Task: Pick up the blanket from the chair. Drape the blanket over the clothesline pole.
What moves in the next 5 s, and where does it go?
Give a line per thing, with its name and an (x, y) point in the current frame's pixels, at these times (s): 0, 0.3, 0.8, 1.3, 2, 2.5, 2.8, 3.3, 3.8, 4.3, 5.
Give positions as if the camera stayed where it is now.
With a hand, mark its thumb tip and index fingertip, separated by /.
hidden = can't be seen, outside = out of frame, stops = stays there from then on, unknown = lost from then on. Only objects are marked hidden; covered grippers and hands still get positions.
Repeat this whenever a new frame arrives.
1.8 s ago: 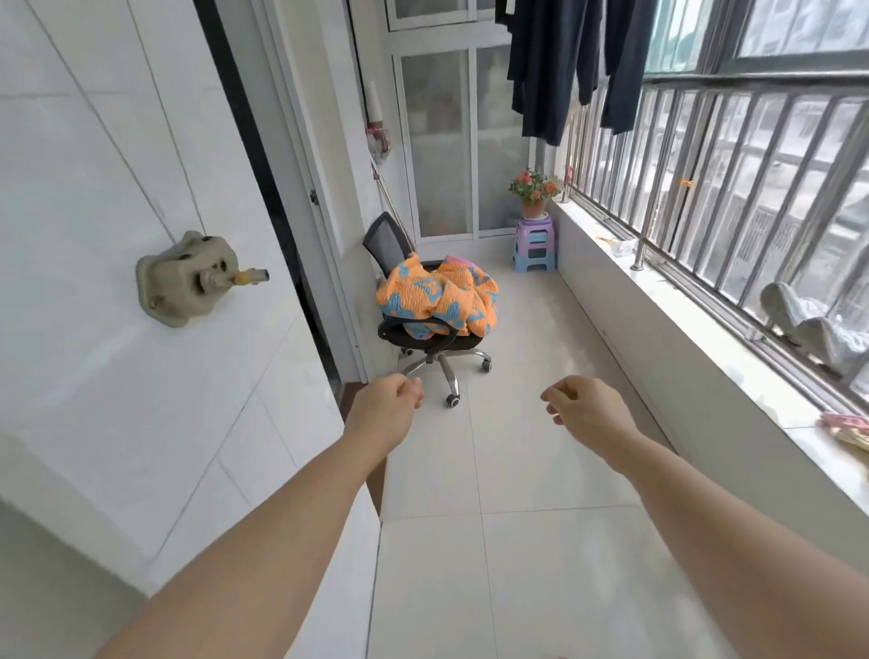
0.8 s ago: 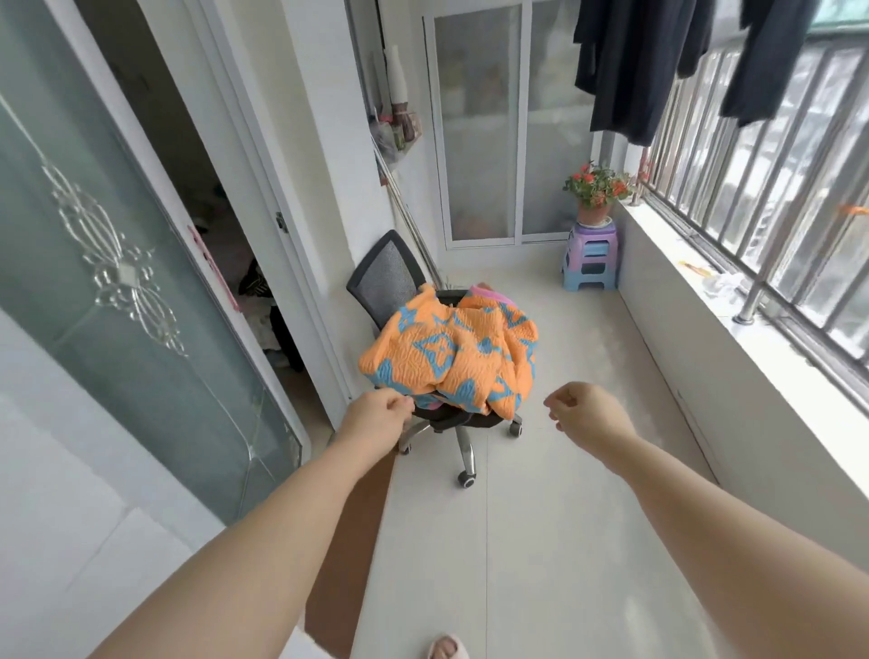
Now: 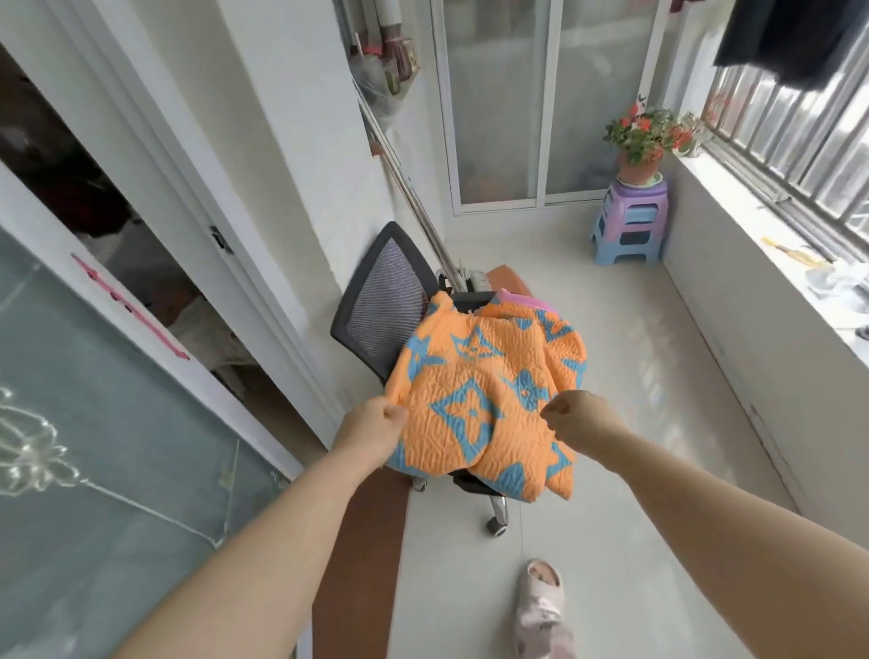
orange blanket with blue flower pattern: (486, 393) (486, 393) (486, 393) (485, 392) (485, 383) (500, 384) (494, 389) (493, 371) (504, 333) (571, 242) (863, 136)
left hand: (400, 405)/(400, 418) (413, 350)/(409, 361) (419, 349)/(402, 343) (422, 354)/(414, 341) (416, 368)/(401, 354) (441, 382)/(447, 374) (448, 383)/(422, 399) (458, 342)/(446, 348) (458, 238)/(449, 233) (513, 64)/(520, 44) outside
right hand: (549, 410)/(543, 418) (537, 363)/(535, 372) (537, 376)/(535, 382) (517, 400)/(548, 416) (539, 374)/(551, 371) (552, 382)/(567, 383) (554, 380)/(558, 384) (547, 351)/(549, 350) (572, 280)/(572, 267) (687, 90)/(702, 61) outside

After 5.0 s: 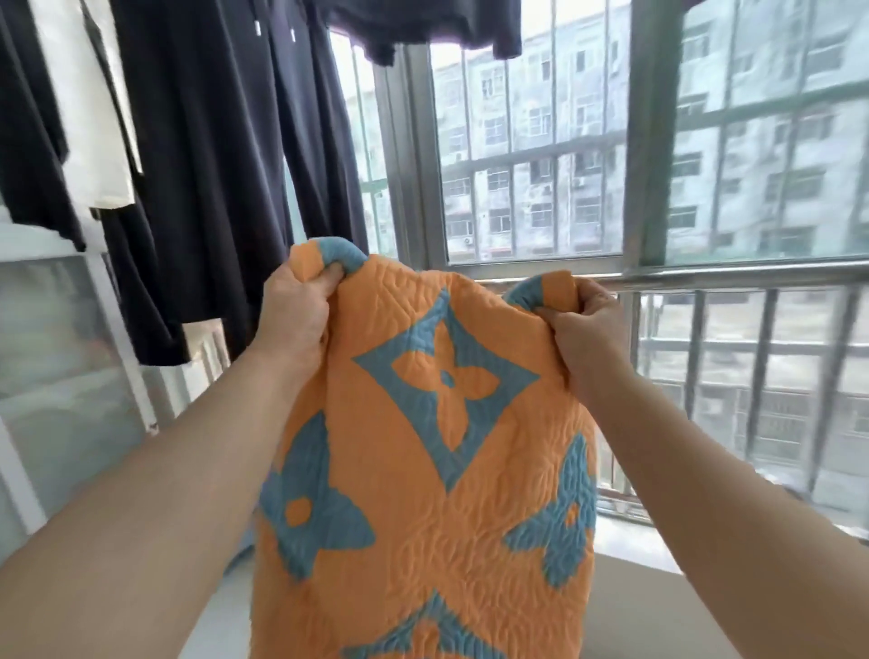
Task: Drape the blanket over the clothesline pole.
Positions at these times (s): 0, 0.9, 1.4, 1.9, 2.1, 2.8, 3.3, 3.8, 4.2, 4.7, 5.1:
orange blanket with blue flower pattern: (432, 459) outside hidden hidden hidden hidden hidden hidden hidden hidden hidden
left hand: (345, 264)/(355, 254) outside outside unknown
right hand: (529, 314)/(534, 289) outside unknown

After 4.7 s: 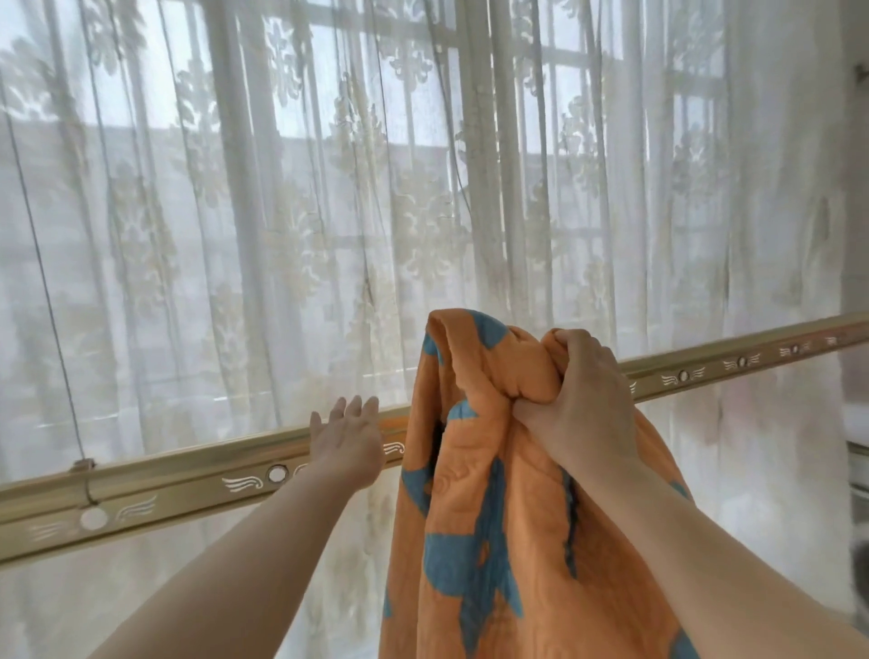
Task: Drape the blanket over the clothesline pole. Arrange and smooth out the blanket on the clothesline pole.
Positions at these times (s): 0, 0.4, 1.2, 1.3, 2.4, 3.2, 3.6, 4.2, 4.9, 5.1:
orange blanket with blue flower pattern: (509, 496) (520, 444) (401, 466) (399, 466) (482, 450) (464, 518) (485, 515) (521, 469) (505, 486) (506, 496)
left hand: (372, 424)/(369, 389) (390, 413)/(378, 401) (261, 454)/(261, 492) (257, 407)/(266, 424) (422, 328)/(421, 331) (451, 420)/(361, 400) (434, 485)/(418, 505) (420, 311)/(398, 312) (462, 365)/(444, 365) (494, 378)/(453, 373)
right hand: (515, 402)/(545, 341) (517, 347)/(544, 288) (367, 372)/(380, 356) (370, 373)/(381, 357) (495, 376)/(483, 344) (457, 391)/(443, 356) (478, 395)/(460, 354) (562, 392)/(537, 333) (532, 393)/(502, 352) (521, 391)/(491, 355)

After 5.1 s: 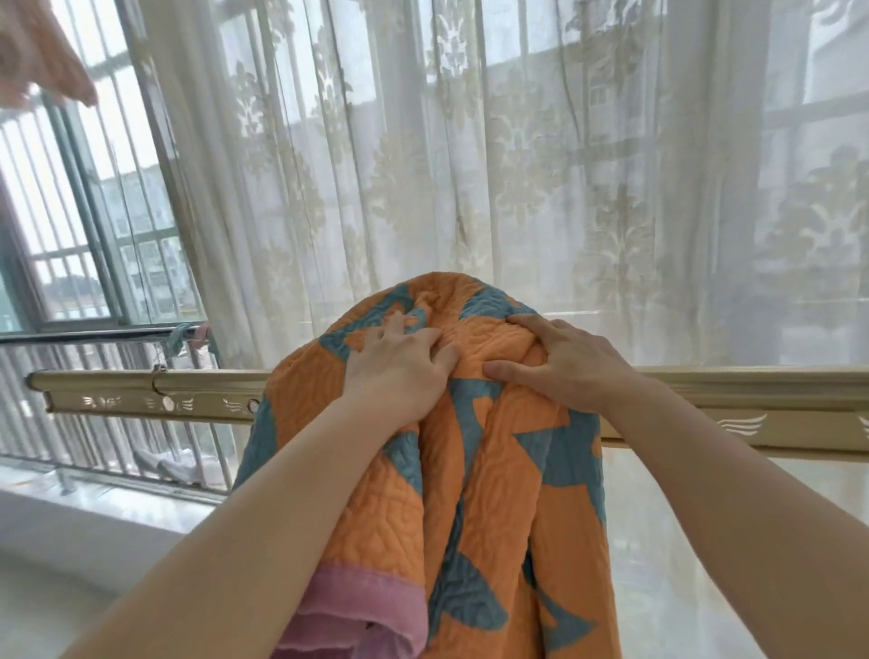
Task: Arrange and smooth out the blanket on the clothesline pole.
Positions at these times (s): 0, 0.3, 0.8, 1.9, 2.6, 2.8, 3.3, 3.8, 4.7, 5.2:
orange blanket with blue flower pattern: (441, 469) (438, 467) (460, 473) (480, 479) (468, 487) (478, 487) (494, 478) (498, 497) (505, 541) (523, 545)
left hand: (459, 341)/(440, 328) (509, 446)/(429, 358) (494, 458)/(466, 426) (498, 340)/(494, 320) (501, 517)/(443, 348) (515, 535)/(452, 378) (452, 425)/(472, 371) (460, 336)/(476, 334) (457, 361)/(458, 361) (469, 359)/(464, 368)
right hand: (485, 362)/(505, 312) (470, 359)/(495, 310) (498, 375)/(520, 311) (520, 358)/(503, 307) (496, 347)/(480, 320) (509, 346)/(487, 318) (528, 350)/(509, 328) (536, 359)/(527, 362) (532, 366)/(519, 325) (566, 363)/(590, 339)

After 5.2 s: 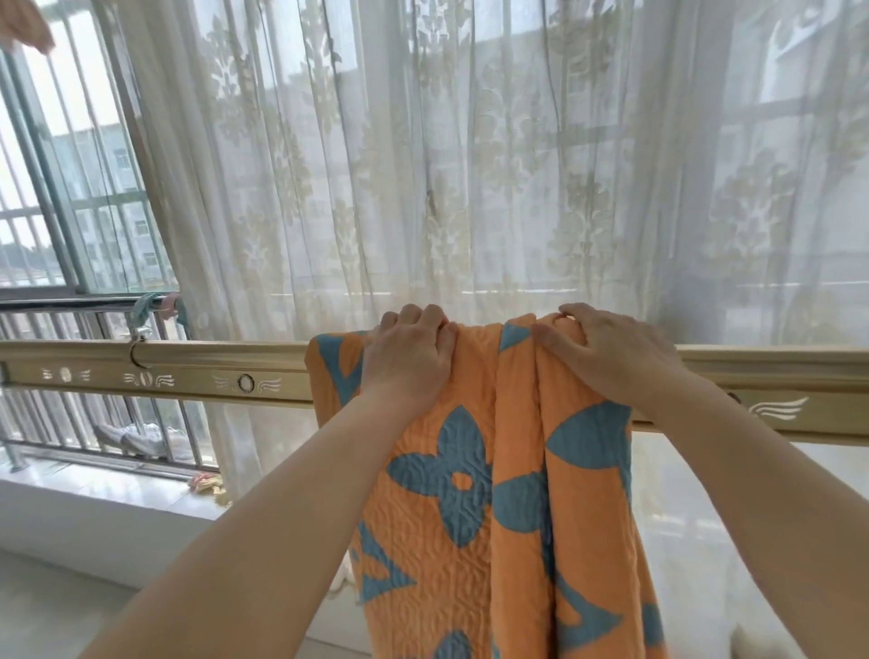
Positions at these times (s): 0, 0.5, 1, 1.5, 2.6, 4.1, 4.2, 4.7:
orange blanket with blue flower pattern: (492, 482) (509, 483) (495, 484) (478, 462) (535, 455) (537, 458) (543, 461) (519, 459)
left hand: (447, 319)/(442, 329) (512, 335)/(491, 353) (529, 367)/(501, 385) (486, 312)/(473, 338) (505, 304)/(491, 327) (410, 300)/(392, 323) (416, 300)/(397, 325) (397, 297)/(382, 314)
right hand: (534, 321)/(556, 304) (559, 381)/(624, 335) (535, 391)/(595, 341) (532, 351)/(561, 308) (674, 330)/(647, 303) (594, 308)/(605, 347) (600, 305)/(604, 335) (482, 297)/(484, 317)

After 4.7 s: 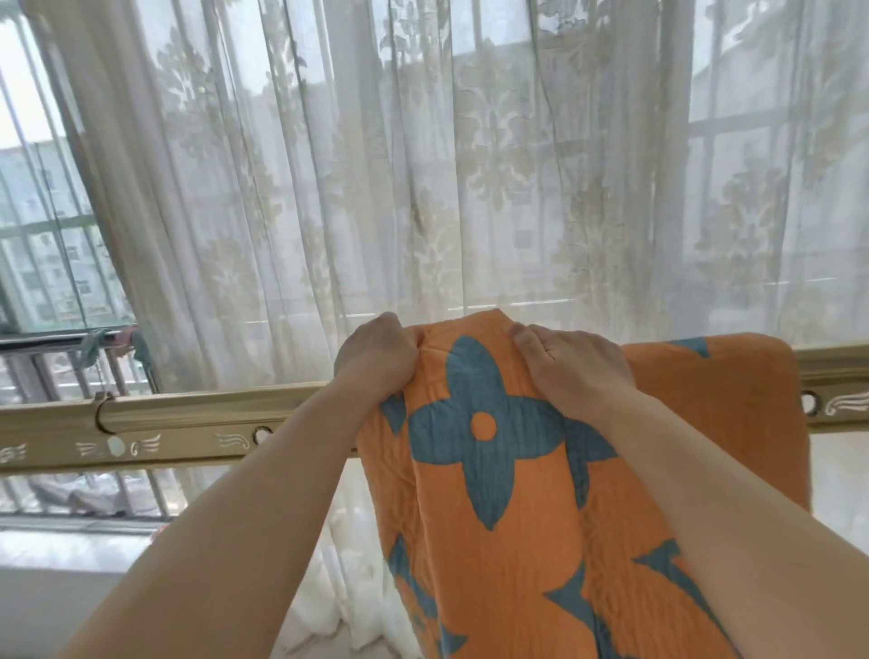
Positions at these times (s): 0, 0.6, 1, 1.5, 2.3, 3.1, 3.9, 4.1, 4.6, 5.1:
orange blanket with blue flower pattern: (570, 489) (522, 493) (506, 484) (493, 494) (435, 498) (438, 519) (393, 508) (384, 505) (420, 496) (478, 490)
left hand: (416, 323)/(399, 342) (323, 356)/(303, 377) (425, 333)/(416, 361) (377, 329)/(355, 383) (352, 349)/(351, 377) (321, 355)/(311, 391) (419, 347)/(423, 359) (406, 352)/(411, 367) (402, 349)/(404, 371) (557, 342)/(546, 369)
right hand: (518, 319)/(511, 338) (499, 325)/(495, 341) (481, 329)/(474, 342) (476, 331)/(479, 355) (438, 347)/(449, 370) (445, 355)/(450, 373) (487, 396)/(485, 383) (503, 349)/(499, 335) (627, 309)/(621, 322) (651, 314)/(653, 327)

